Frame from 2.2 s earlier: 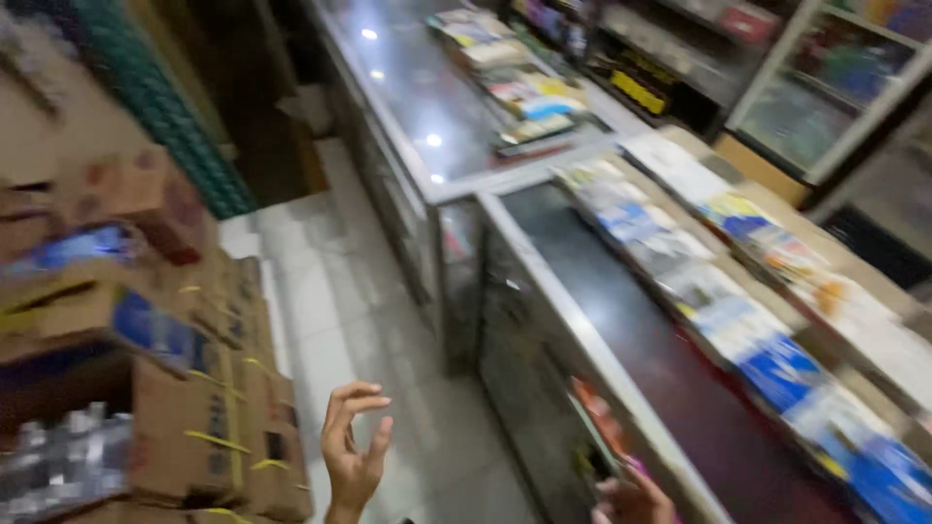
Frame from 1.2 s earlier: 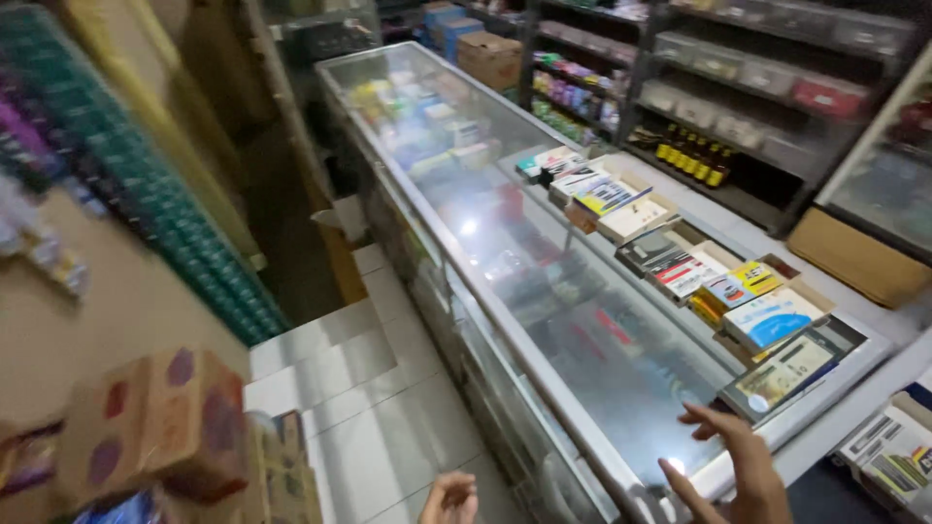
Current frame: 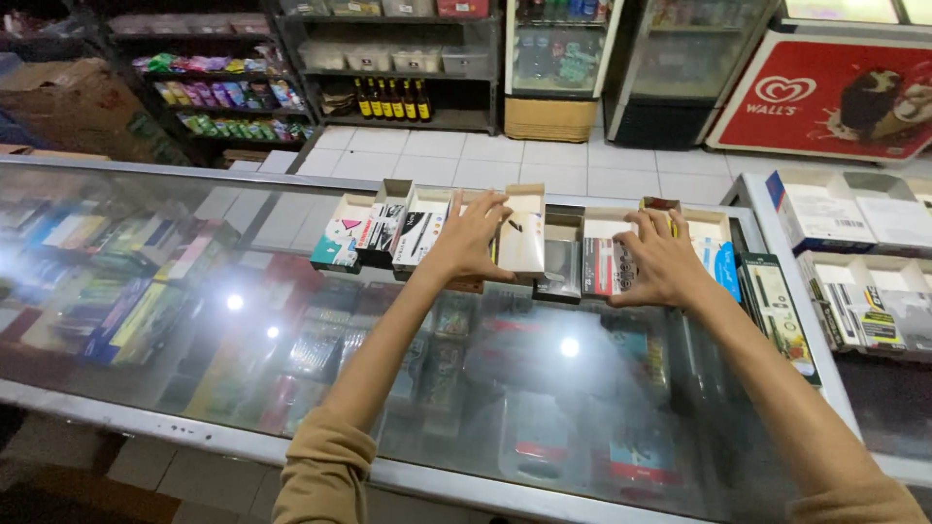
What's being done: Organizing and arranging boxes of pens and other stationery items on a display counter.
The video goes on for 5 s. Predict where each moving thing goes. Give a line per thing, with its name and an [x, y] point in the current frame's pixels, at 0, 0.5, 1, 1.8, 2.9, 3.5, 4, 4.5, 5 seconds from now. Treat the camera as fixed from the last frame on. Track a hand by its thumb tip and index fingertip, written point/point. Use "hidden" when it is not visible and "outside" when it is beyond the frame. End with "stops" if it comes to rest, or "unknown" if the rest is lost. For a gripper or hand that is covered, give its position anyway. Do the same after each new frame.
cream pen box with small colored dots: [521, 234] [715, 235] outside outside outside outside stops
red, black and white Hi-Jeller pen box: [607, 258] [754, 286] outside outside outside outside outside outside outside
left hand: [512, 281]/[509, 215] [668, 318]/[722, 202] outside outside outside outside outside outside outside
right hand: [609, 303]/[621, 240] [726, 350]/[771, 254] outside outside outside outside outside outside outside

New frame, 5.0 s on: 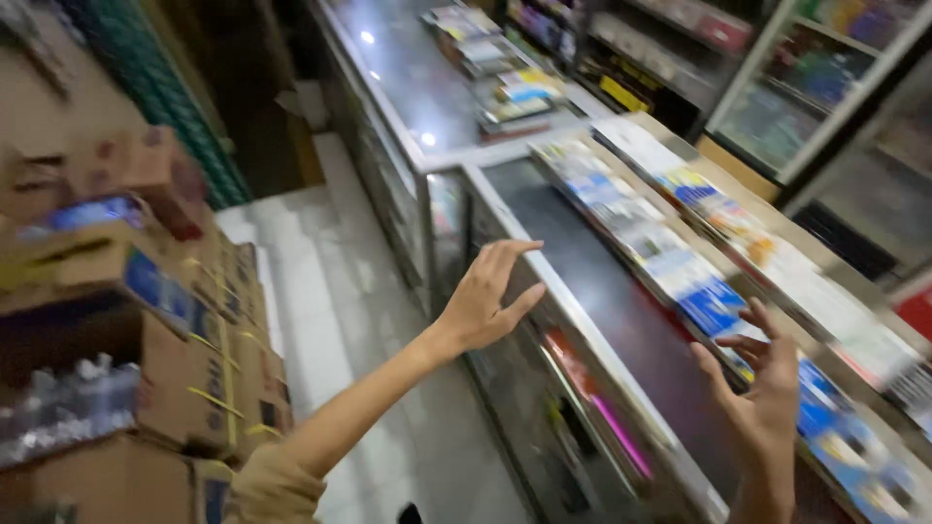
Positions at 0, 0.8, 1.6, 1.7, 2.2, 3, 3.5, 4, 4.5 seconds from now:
white and pale blue patterned pen box: [486, 58] [486, 58] [486, 58] [486, 58] [486, 60] [470, 50] [575, 243] [869, 493] outside
black and gray pen box: [493, 68] [493, 68] [493, 68] [493, 68] [490, 67] [470, 77] [526, 318] outside outside
left hand: [540, 288]/[540, 246] [317, 103]/[316, 84] [444, 60]/[465, 22] [453, 63]/[483, 30] [468, 76]/[499, 55] [440, 81]/[495, 42] [524, 264]/[613, 242] [752, 469]/outside outside
right hand: [695, 352]/[755, 303] [440, 86]/[475, 67] [462, 81]/[505, 71] [463, 84]/[509, 73] [470, 82]/[509, 73] [449, 132]/[508, 104] [483, 357]/[555, 414] outside outside

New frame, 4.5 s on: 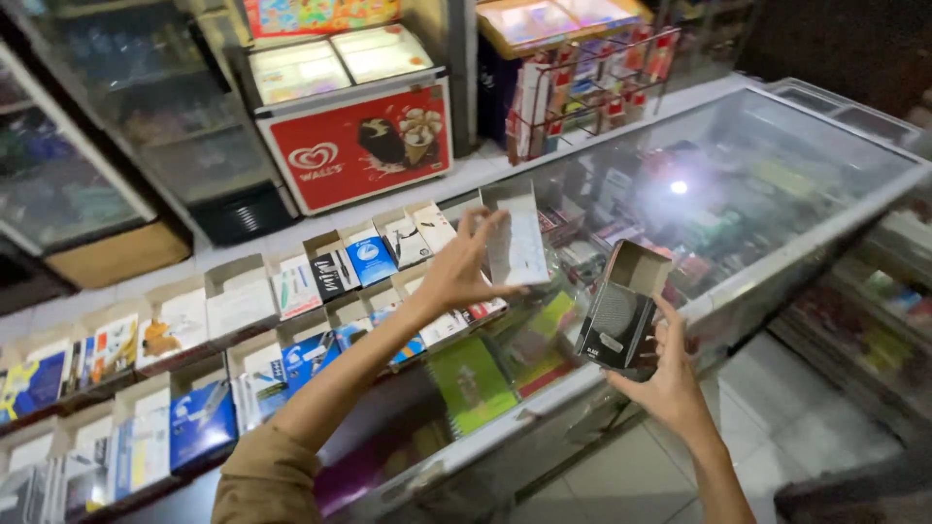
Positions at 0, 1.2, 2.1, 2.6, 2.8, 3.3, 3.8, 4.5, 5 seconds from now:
white and pale blue patterned pen box: [514, 236] [471, 222] [466, 213] stops
black and gray pen box: [623, 309] [505, 207] [494, 202] stops
left hand: [527, 293]/[503, 207] [491, 245]/[457, 205] [522, 249]/[501, 217] outside outside outside unknown
right hand: [609, 377]/[660, 294] [527, 238]/[512, 186] [558, 168]/[561, 155] unknown

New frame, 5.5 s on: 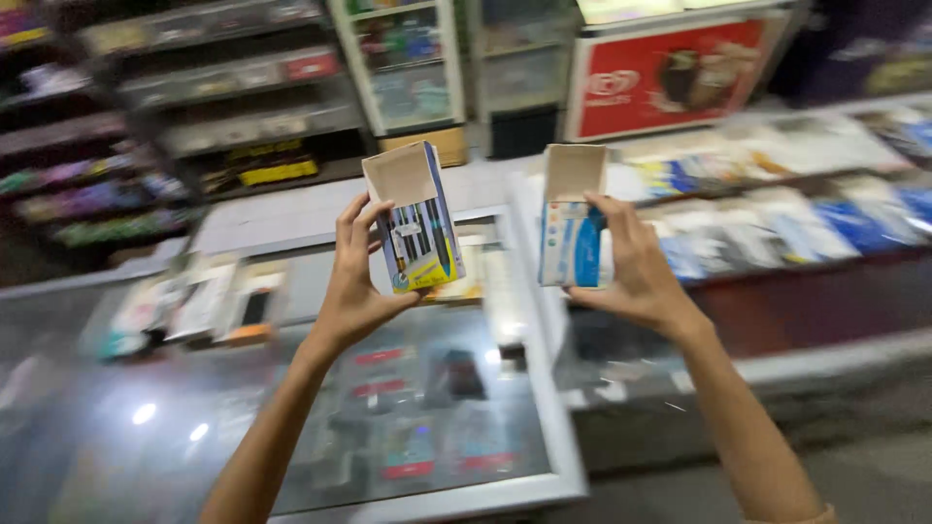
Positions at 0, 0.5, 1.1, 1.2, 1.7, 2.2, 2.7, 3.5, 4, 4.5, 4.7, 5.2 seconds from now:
blue and yellow box with pen pictures: [415, 221] outside outside outside outside outside outside stops
white and sky blue pen box: [572, 218] outside outside outside outside outside outside outside stops
left hand: [427, 291]/[394, 197] outside outside outside outside outside outside outside outside outside outside outside
right hand: [575, 294]/[585, 196] outside outside outside outside outside outside outside outside outside [871, 480]/[819, 430] [539, 506]/[497, 424]

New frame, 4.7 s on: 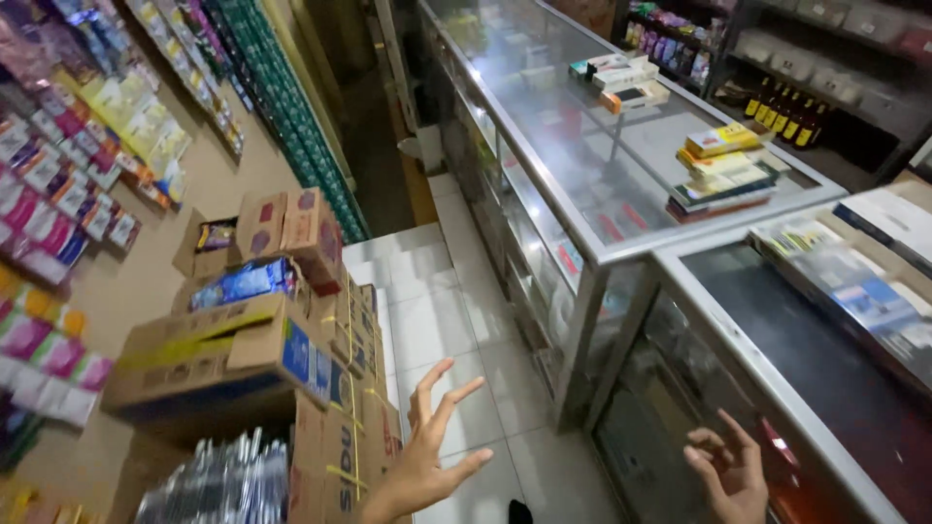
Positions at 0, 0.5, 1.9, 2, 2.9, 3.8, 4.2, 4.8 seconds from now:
white pen box with black swoosh: [626, 76] [626, 76] [626, 76] [620, 79] [620, 30] [759, 381] outside hidden
black, white and orange pen box: [635, 96] [635, 96] [629, 96] [630, 94] [649, 76] outside outside hidden
left hand: [489, 459]/[482, 386] [423, 272]/[415, 240] [589, 91]/[622, 60] [589, 91]/[628, 64] [578, 60]/[616, 7] [659, 379]/[775, 358] outside unknown
right hand: [691, 460]/[719, 421] [574, 180]/[606, 151] [606, 116]/[647, 92] [607, 114]/[648, 92] [614, 109]/[656, 73] outside outside unknown

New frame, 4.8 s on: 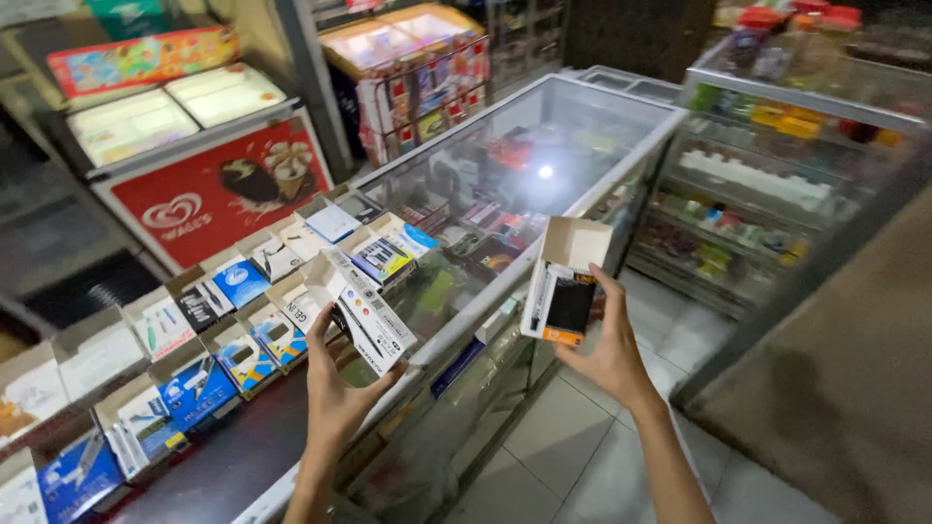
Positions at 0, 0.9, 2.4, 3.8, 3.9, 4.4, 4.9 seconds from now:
white pen box with black swoosh: [361, 311] [395, 177] [392, 195] hidden hidden hidden hidden
black, white and orange pen box: [566, 282] [436, 161] [417, 178] hidden hidden hidden hidden
left hand: [401, 372]/[330, 306] [417, 210]/[374, 172] [411, 222]/[368, 183] outside outside unknown
right hand: [557, 344]/[594, 266] [449, 192]/[442, 151] [439, 198]/[411, 161] unknown

